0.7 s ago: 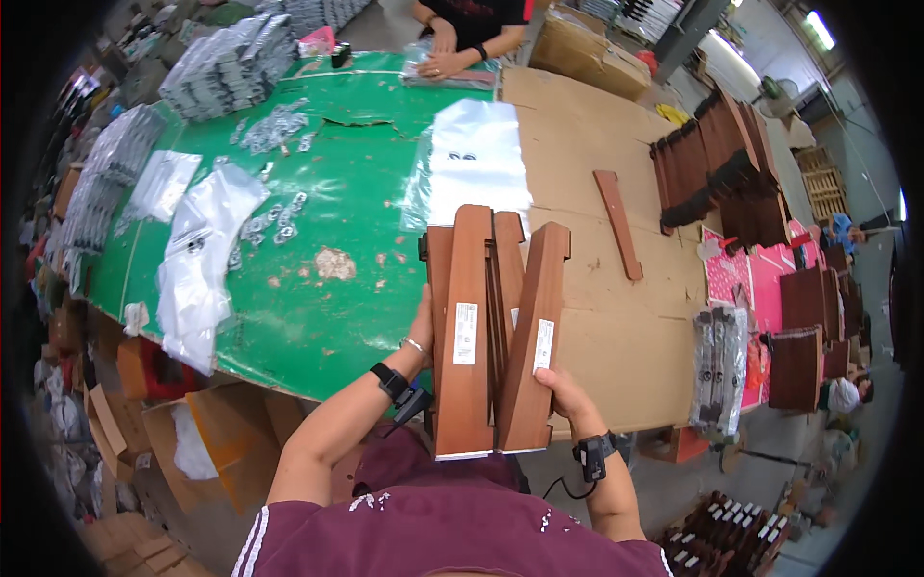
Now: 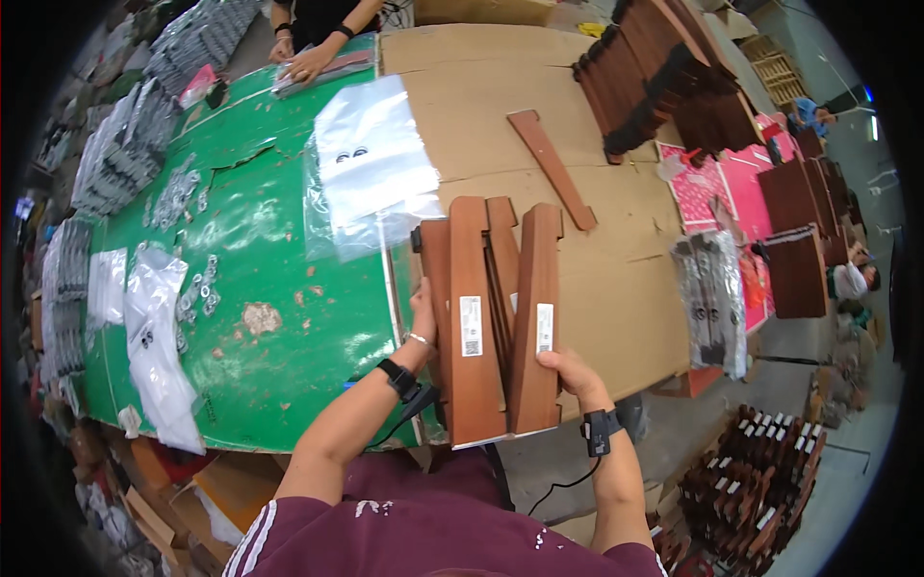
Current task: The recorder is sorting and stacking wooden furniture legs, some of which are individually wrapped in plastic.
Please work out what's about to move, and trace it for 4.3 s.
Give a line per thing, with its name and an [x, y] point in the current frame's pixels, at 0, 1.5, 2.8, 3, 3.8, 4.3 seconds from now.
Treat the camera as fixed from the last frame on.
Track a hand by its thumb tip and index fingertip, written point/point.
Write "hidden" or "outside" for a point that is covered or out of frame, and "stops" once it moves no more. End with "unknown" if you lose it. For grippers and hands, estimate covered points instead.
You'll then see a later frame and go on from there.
stack of brown wooden legs: [492, 320] [466, 290] stops
single brown wooden leg: [552, 167] [545, 164] [580, 200] stops
left hand: [419, 279]/[440, 289] [451, 327]/[418, 305] [407, 314]/[423, 303] [419, 331]/[417, 313] [391, 564]/[395, 563] [335, 556]/[357, 559]
right hand: [535, 354]/[521, 340] [559, 223]/[585, 205] [465, 400]/[487, 352] [457, 406]/[479, 354] [410, 457]/[390, 435] [372, 486]/[369, 478]

